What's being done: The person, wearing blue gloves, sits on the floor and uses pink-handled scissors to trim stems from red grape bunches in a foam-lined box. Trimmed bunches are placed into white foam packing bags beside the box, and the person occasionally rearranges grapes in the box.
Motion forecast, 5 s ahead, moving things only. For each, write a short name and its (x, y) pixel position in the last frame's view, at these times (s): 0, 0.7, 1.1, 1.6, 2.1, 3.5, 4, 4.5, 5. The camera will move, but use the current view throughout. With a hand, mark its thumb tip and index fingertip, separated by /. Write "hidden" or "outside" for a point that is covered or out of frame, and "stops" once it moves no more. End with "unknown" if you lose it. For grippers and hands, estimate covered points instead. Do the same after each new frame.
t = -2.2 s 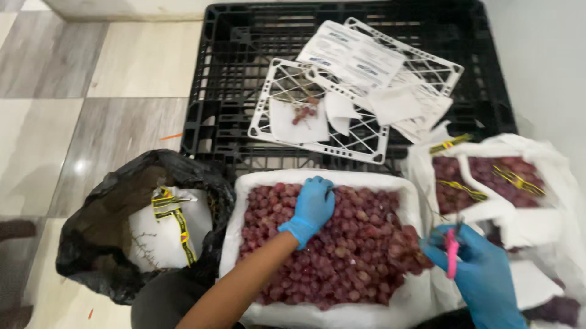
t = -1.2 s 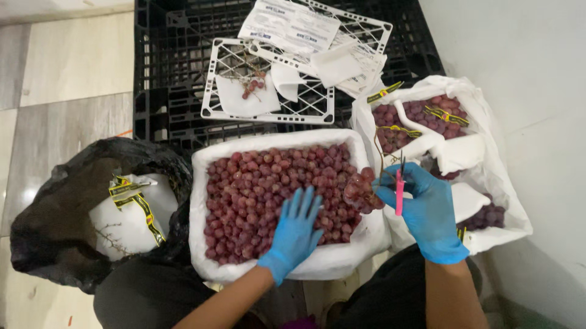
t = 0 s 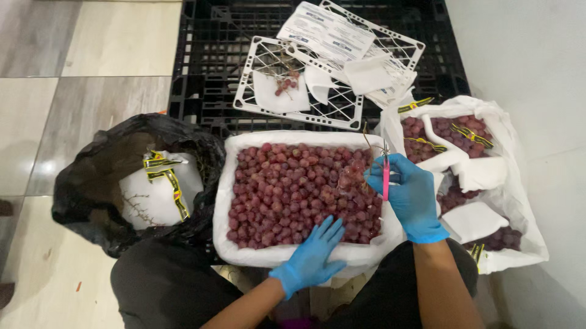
pink-handled scissors: (385, 174) (357, 178) (318, 179) (312, 217) (307, 214) (322, 222) (321, 218) (322, 222) (321, 213)
red grape bunch with stem: (357, 180) (336, 185) (301, 174) (285, 185) (285, 186) (293, 192) (281, 194) (290, 188) (299, 183)
left hand: (345, 263)/(344, 226) (325, 201)/(322, 184) (300, 189)/(302, 180) (282, 172)/(284, 172) (283, 179)/(290, 177) (293, 197)/(291, 181) (289, 209)/(280, 210) (288, 195)/(291, 192) (297, 194)/(298, 194)
right hand: (370, 178)/(377, 164) (343, 185)/(346, 170) (305, 188)/(306, 172) (307, 230)/(313, 236) (298, 234)/(315, 228) (311, 235)/(329, 245) (310, 231)/(326, 240) (314, 233)/(324, 245) (311, 228)/(323, 238)

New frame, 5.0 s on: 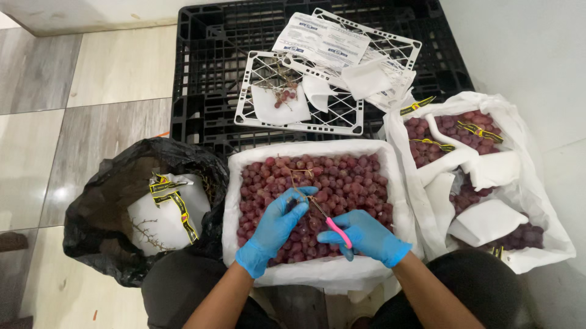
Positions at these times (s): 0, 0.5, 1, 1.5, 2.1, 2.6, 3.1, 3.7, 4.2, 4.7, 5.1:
pink-handled scissors: (331, 224) (331, 234) (326, 227) (323, 228) (324, 230) (320, 226) (329, 236) (335, 247) (345, 231) (328, 226) (326, 224)
red grape bunch with stem: (307, 195) (302, 192) (298, 189) (296, 191) (292, 190) (295, 191) (297, 200) (318, 208) (311, 197) (308, 193) (305, 190)
left hand: (305, 206)/(306, 206) (301, 193)/(306, 187) (302, 198)/(306, 196) (292, 195)/(296, 186) (284, 188)/(288, 182) (293, 198)/(296, 192) (295, 208)/(301, 203) (316, 226)/(320, 227) (309, 197)/(317, 180) (309, 194)/(316, 183) (304, 190)/(309, 177)
right hand: (322, 240)/(336, 249) (324, 241)/(326, 253) (313, 238)/(327, 245) (310, 242)/(323, 248) (315, 241)/(322, 251) (309, 240)/(320, 246) (323, 257)/(337, 260) (325, 266)/(351, 265) (335, 251)/(351, 253) (317, 247)/(343, 231) (316, 244)/(343, 227)

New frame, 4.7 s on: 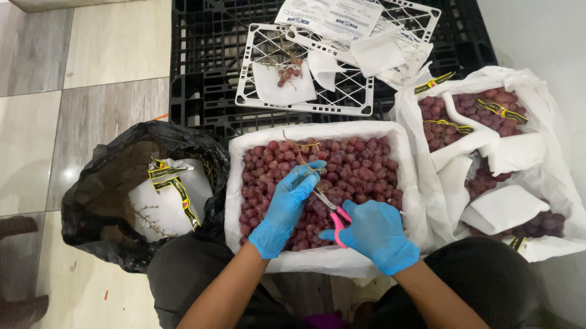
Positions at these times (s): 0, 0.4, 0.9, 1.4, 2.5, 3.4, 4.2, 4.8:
pink-handled scissors: (334, 212) (332, 210) (332, 207) (350, 223) (343, 219) (353, 219) (346, 215) (348, 211)
right hand: (322, 234)/(350, 217) (321, 231)/(350, 214) (321, 227)/(348, 212) (338, 240)/(361, 240) (333, 235)/(352, 226) (340, 232)/(360, 243) (333, 230)/(353, 236) (336, 225)/(355, 234)

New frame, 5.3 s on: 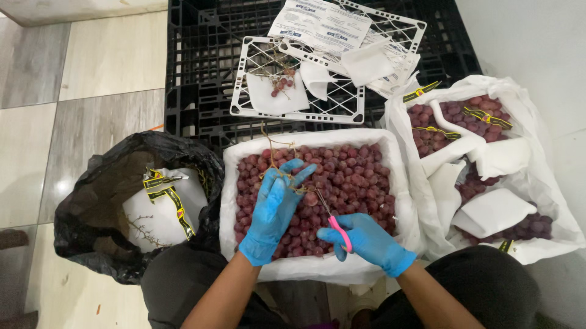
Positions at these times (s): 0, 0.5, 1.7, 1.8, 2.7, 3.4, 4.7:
pink-handled scissors: (332, 221) (331, 214) (351, 183) (356, 181) (344, 218) (332, 215) (336, 213)
red grape bunch with stem: (291, 180) (298, 180) (298, 189) (308, 190) (292, 182) stops
left hand: (279, 184)/(284, 181) (293, 197)/(301, 195) (282, 177)/(303, 172) (291, 183)/(308, 177) (290, 178)/(296, 178) (298, 181)/(301, 182) (285, 178)/(290, 178)
right hand: (321, 231)/(333, 245) (317, 225)/(335, 235) (335, 192)/(332, 180) (339, 189)/(337, 178) (333, 238)/(351, 222) (320, 232)/(341, 221) (327, 225)/(337, 237)

